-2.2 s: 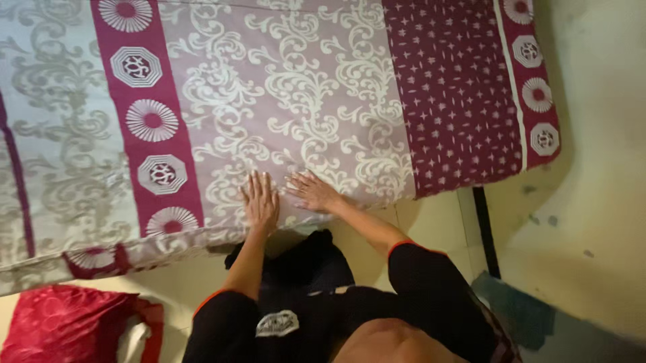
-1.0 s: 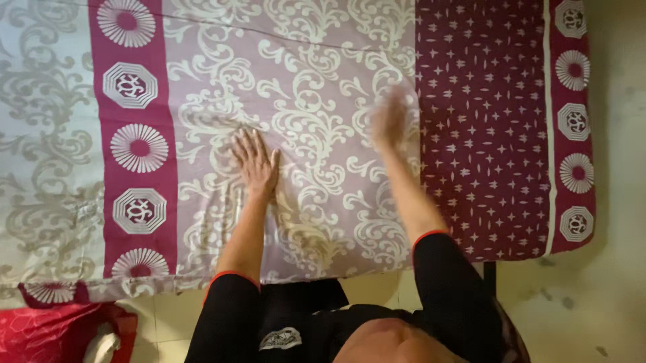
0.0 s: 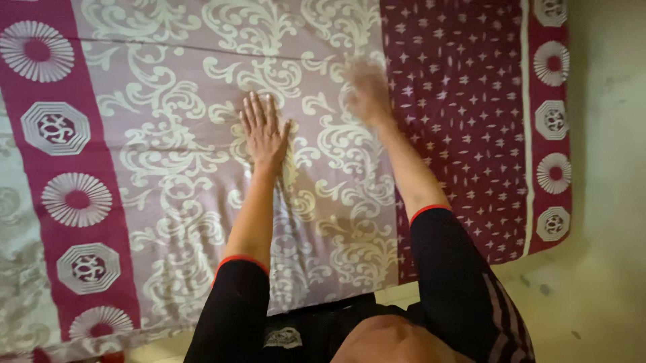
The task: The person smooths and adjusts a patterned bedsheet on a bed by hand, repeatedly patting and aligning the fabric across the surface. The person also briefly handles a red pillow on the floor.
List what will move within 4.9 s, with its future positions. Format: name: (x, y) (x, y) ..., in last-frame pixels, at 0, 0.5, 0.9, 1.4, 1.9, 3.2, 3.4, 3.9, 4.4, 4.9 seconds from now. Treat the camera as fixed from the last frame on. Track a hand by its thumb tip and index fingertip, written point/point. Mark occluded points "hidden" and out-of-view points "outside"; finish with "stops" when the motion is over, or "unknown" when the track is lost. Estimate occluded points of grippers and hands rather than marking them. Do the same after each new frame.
maroon and lilac patterned bedsheet: (278, 151) (309, 133) (317, 130) (317, 107) (334, 72) (345, 59) (341, 70) (327, 119) (337, 151) (346, 153)
left hand: (289, 122)/(268, 96) (369, 91)/(345, 69) (376, 69)/(357, 47) (373, 51)/(355, 30) (366, 49)/(351, 27) (368, 50)/(350, 29) (368, 42)/(352, 20) (377, 39)/(357, 19) (414, 166)/(400, 146) (406, 164)/(393, 145)
right hand: (342, 92)/(343, 68) (372, 84)/(371, 57) (460, 4)/outside (414, 9)/outside outside outside (462, 89)/(480, 61) (453, 98)/(467, 76) (423, 142)/(423, 118) (447, 143)/(451, 119)

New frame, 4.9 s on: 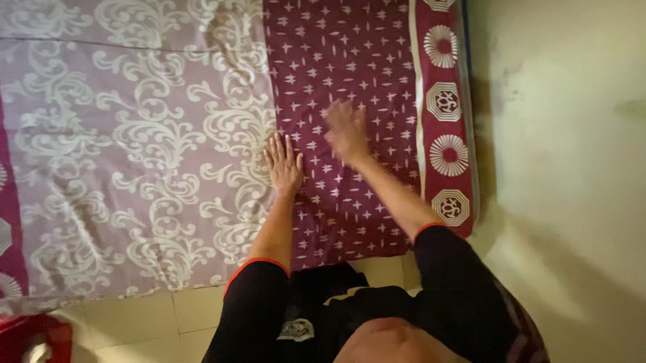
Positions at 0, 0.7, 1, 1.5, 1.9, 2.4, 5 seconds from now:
maroon and lilac patterned bedsheet: (227, 141) (241, 153) (254, 160) (260, 161) (264, 158) (267, 143) (271, 52)
left hand: (300, 153)/(286, 135) (337, 177)/(325, 157) (358, 191)/(349, 170) (364, 191)/(354, 170) (363, 196)/(353, 174) (366, 156)/(356, 133) (347, 27)/(334, 6)
right hand: (330, 132)/(329, 108) (457, 169)/(465, 167) (484, 171)/(487, 170) (479, 166)/(475, 168) (477, 170)/(470, 174) (416, 105)/(421, 83) unknown

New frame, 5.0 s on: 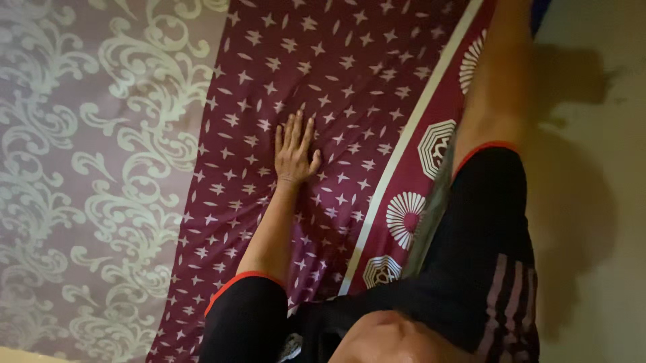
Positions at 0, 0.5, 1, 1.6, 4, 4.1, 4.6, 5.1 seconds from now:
maroon and lilac patterned bedsheet: (197, 161) (194, 174) (192, 174) (210, 184) (187, 185) (188, 188) (190, 180) (187, 177)
left hand: (317, 149)/(309, 119) (318, 152)/(311, 121) (320, 147)/(311, 121) (311, 117)/(317, 106) (343, 168)/(335, 135) (344, 169)/(335, 135) (343, 166)/(334, 133) (340, 164)/(333, 131)

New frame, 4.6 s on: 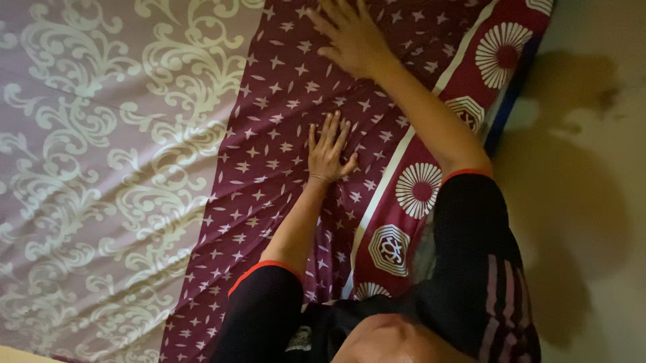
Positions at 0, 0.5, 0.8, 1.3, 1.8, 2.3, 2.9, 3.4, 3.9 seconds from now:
maroon and lilac patterned bedsheet: (217, 161) (213, 160) (217, 167) (204, 237) (188, 263) (184, 286) (187, 291) (186, 298) (181, 305)
left hand: (354, 152)/(347, 120) (352, 150)/(345, 119) (345, 145)/(345, 117) (324, 195)/(307, 168) (294, 243)/(276, 222) (290, 300)/(281, 279) (296, 360)/(295, 337) (282, 337)/(275, 315) (274, 337)/(266, 310)
right hand: (330, 37)/(327, 2) (382, 60)/(403, 21) (360, 133)/(379, 108) (366, 134)/(382, 114) (338, 186)/(355, 169) (304, 324)/(333, 311) (327, 340)/(333, 341) (343, 344)/(362, 345) (349, 356)/(362, 355)

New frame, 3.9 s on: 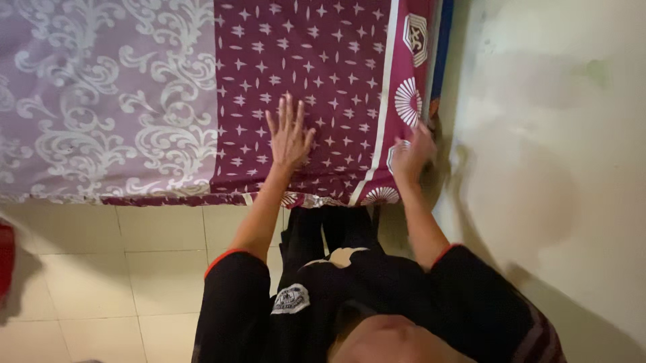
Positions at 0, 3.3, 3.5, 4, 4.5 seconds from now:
maroon and lilac patterned bedsheet: (212, 101) (219, 19) (220, 34) (221, 51) (220, 62)
left hand: (315, 129)/(299, 102) outside outside (328, 2)/outside (329, 2)/outside
right hand: (396, 136)/(408, 127) outside outside outside outside

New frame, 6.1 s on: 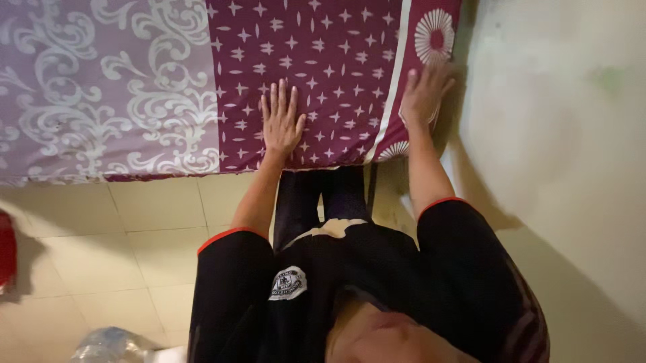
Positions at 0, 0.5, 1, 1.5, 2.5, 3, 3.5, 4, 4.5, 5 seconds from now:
maroon and lilac patterned bedsheet: (214, 86) (220, 96) (222, 125) (207, 124) (172, 113) (139, 115) (133, 94) (105, 79) (13, 83) outside
left hand: (304, 114)/(292, 86) (308, 120)/(297, 91) (286, 129)/(273, 101) (234, 144)/(215, 117) (196, 133)/(180, 109) (154, 132)/(131, 106) (152, 134)/(130, 109) (74, 117)/(46, 95) outside outside
right hand: (411, 69)/(435, 52) (380, 109)/(399, 87) (344, 165)/(344, 159) (310, 154)/(309, 140) (266, 115)/(266, 90) (318, 99)/(331, 87) (230, 76)/(233, 54) (183, 73)/(185, 41) (207, 80)/(221, 65) outside

